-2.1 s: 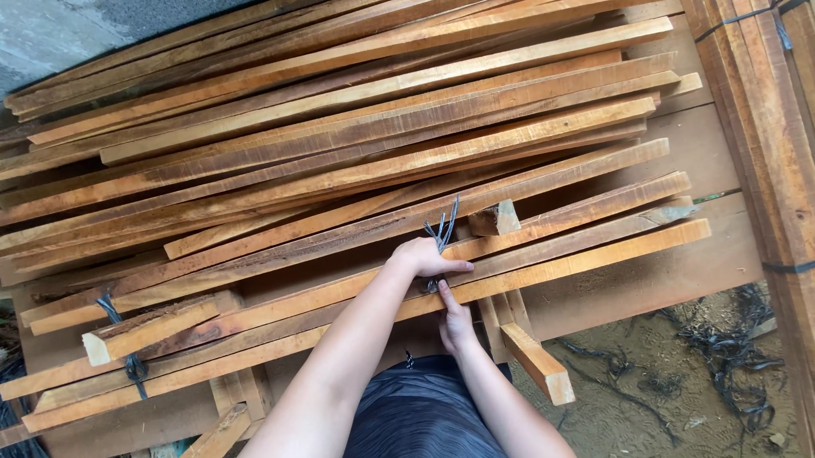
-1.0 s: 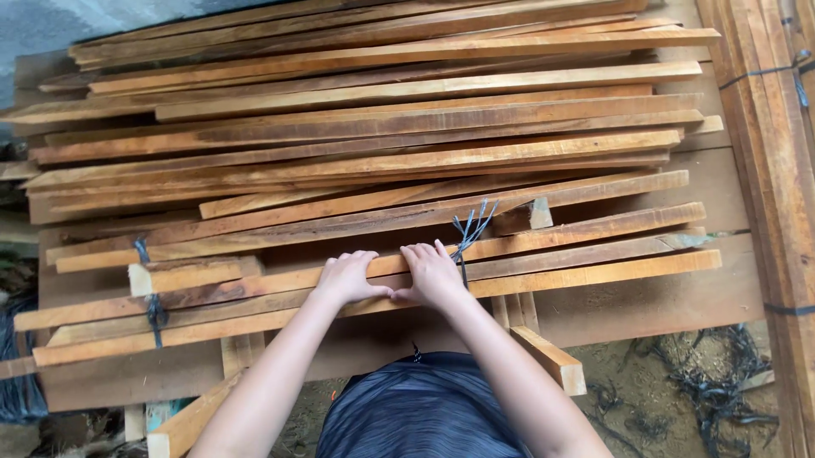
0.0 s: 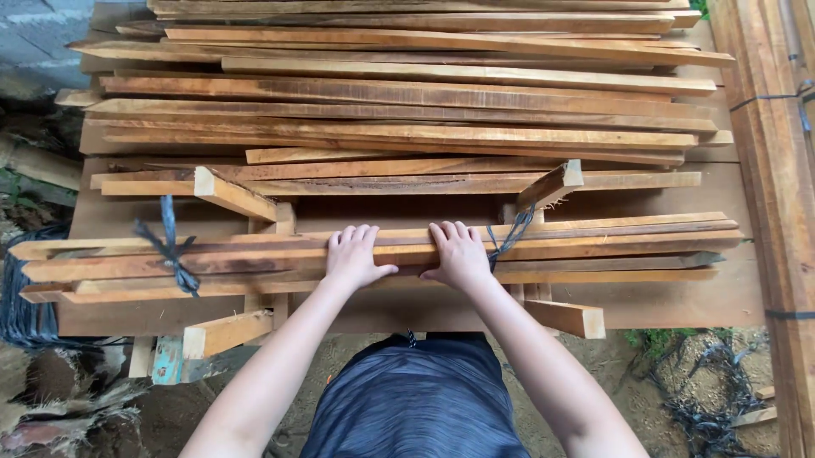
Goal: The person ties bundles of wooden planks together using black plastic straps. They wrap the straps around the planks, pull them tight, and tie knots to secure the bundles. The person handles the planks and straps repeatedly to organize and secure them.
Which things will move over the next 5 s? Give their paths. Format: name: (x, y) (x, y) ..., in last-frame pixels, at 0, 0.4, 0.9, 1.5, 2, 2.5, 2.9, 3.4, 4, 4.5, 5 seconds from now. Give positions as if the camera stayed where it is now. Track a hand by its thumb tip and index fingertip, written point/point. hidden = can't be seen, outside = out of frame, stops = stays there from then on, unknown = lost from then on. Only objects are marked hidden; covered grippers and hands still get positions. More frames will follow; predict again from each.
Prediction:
bundle of wooden planks tied with black straps: (385, 257) (385, 275) (392, 274) (409, 283) (410, 285) (404, 286) (395, 279) (388, 276) (355, 271) (304, 289) (299, 287)
left hand: (392, 270)/(375, 229) (381, 296)/(379, 255) (398, 285)/(381, 255) (515, 258)/(485, 259) (506, 269)/(479, 262) (474, 272)/(470, 252) (406, 299)/(418, 251) (408, 295)/(413, 250) (259, 343)/(258, 341) (168, 283)/(192, 307) (211, 292)/(233, 289)
right hand: (427, 279)/(433, 225) (434, 295)/(431, 248) (415, 287)/(422, 249) (523, 256)/(491, 255) (522, 265)/(497, 259) (485, 292)/(489, 305) (436, 296)/(433, 250) (429, 296)/(424, 251) (355, 279)/(361, 258) (195, 296)/(211, 279) (175, 292)/(197, 278)

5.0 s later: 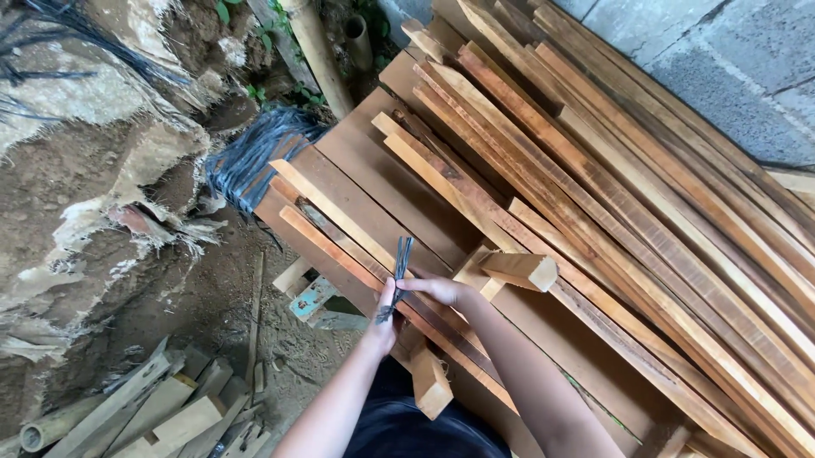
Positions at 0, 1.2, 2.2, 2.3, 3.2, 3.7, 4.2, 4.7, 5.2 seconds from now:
bundle of wooden planks tied with black straps: (474, 356) (537, 405) (566, 414) (569, 415) (622, 397) (588, 392) stops
left hand: (384, 280)/(388, 280) (474, 419)/(461, 402) (558, 393)/(547, 405) (558, 394)/(549, 408) (578, 400)/(541, 403) (637, 449)/(639, 390) (599, 435)/(646, 396) (607, 440)/(663, 400) (554, 396)/(600, 352)
right hand: (393, 284)/(395, 269) (573, 400)/(574, 409) (567, 380)/(543, 389) (567, 381)/(547, 393) (630, 381)/(627, 376) outside/(651, 447) (721, 457)/(650, 439) (687, 454)/(633, 454) (600, 431)/(649, 386)

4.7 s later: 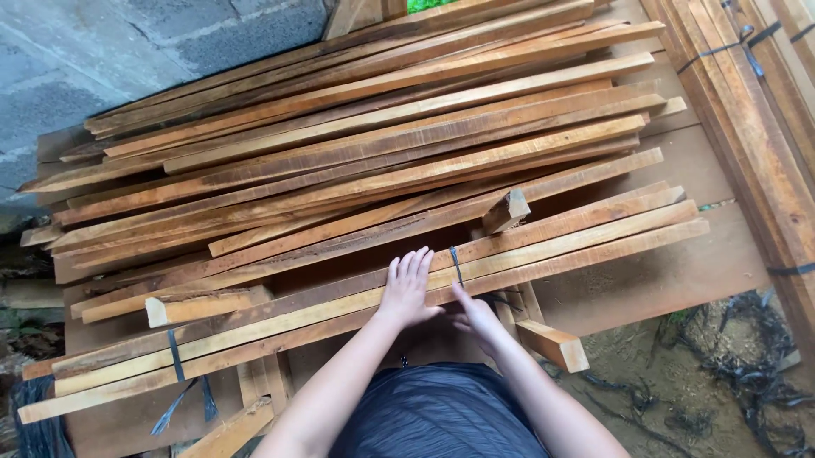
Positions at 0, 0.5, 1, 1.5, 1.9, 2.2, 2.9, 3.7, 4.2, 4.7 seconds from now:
bundle of wooden planks tied with black straps: (379, 299) (380, 300) (367, 302) (357, 304) (363, 318) (377, 338) (385, 344) (411, 333) (381, 348) (358, 353)
left hand: (437, 313)/(429, 252) (380, 328)/(365, 272) (376, 316)/(360, 274) (370, 319)/(350, 282) (369, 343)/(348, 297) (366, 367)/(352, 324) (401, 336)/(379, 324) (493, 302)/(472, 302) (426, 354)/(427, 348) (264, 356)/(307, 359)
right hand: (449, 278)/(464, 299) (403, 324)/(401, 260) (399, 330)/(397, 265) (392, 324)/(395, 267) (410, 334)/(402, 281) (427, 351)/(406, 303) (420, 353)/(423, 343) (509, 283)/(479, 294) (454, 331)/(429, 367) (339, 373)/(359, 327)

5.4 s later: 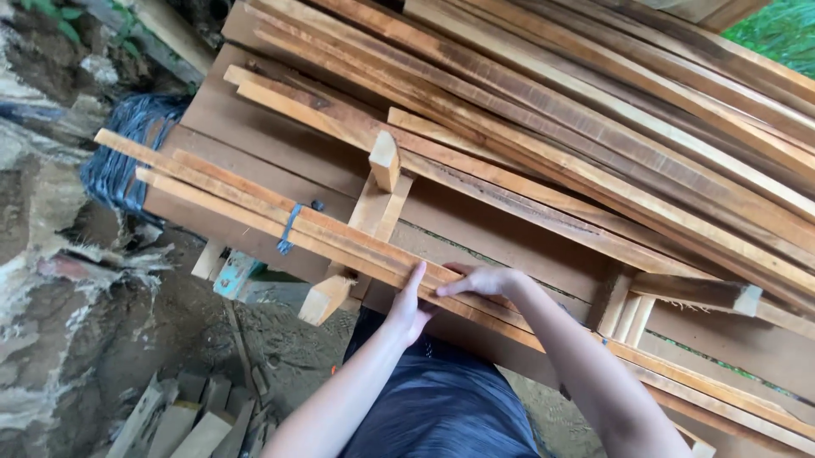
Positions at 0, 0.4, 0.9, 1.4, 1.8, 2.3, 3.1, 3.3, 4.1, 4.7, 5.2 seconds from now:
bundle of wooden planks tied with black straps: (452, 293) (452, 294) (460, 282) (483, 300) (478, 297) (508, 303) (517, 302) (518, 301) (525, 308) (501, 294) (472, 297)
left hand: (424, 255)/(414, 271) (445, 272)/(441, 287) (443, 269)/(454, 280) (474, 330)/(458, 348) (578, 312)/(562, 279) (603, 324)/(562, 307) (601, 300)/(580, 302) (601, 312)/(577, 298) (610, 322)/(563, 308) (481, 337)/(499, 289) (429, 314)/(446, 258)
right hand: (441, 293)/(444, 269) (454, 290)/(455, 280) (444, 309)/(473, 251) (449, 298)/(458, 274) (581, 359)/(549, 358) (622, 329)/(583, 332) (614, 326)/(585, 324) (615, 328)/(585, 326) (630, 331)/(592, 329) (551, 359)/(556, 352) (515, 317)/(546, 290)

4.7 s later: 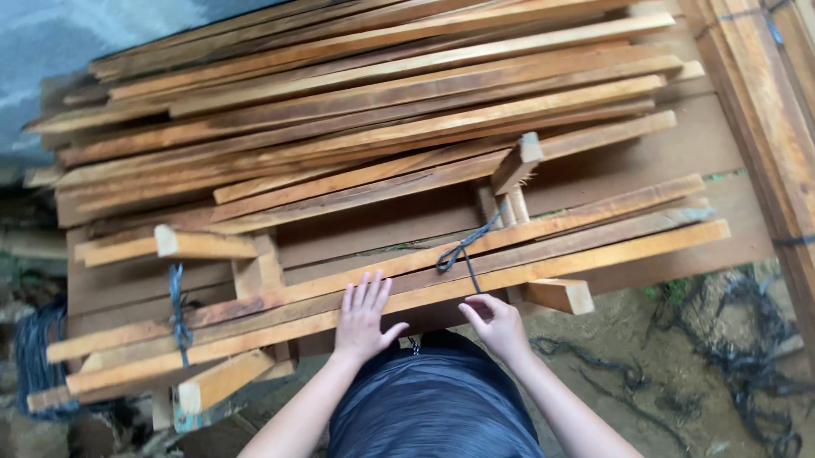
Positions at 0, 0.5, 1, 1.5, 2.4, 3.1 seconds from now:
bundle of wooden planks tied with black straps: (392, 284) (375, 300) (375, 303) (380, 299) (378, 293) (369, 292)
left hand: (405, 327)/(389, 281) (357, 336)/(335, 283) (357, 336)/(336, 281) (350, 331)/(338, 278) (267, 303)/(296, 314) (256, 296)/(291, 313)
right hand: (459, 311)/(462, 302) (414, 295)/(425, 257) (428, 327)/(423, 259) (434, 320)/(424, 258) (407, 295)/(422, 269) (410, 289)/(421, 269)

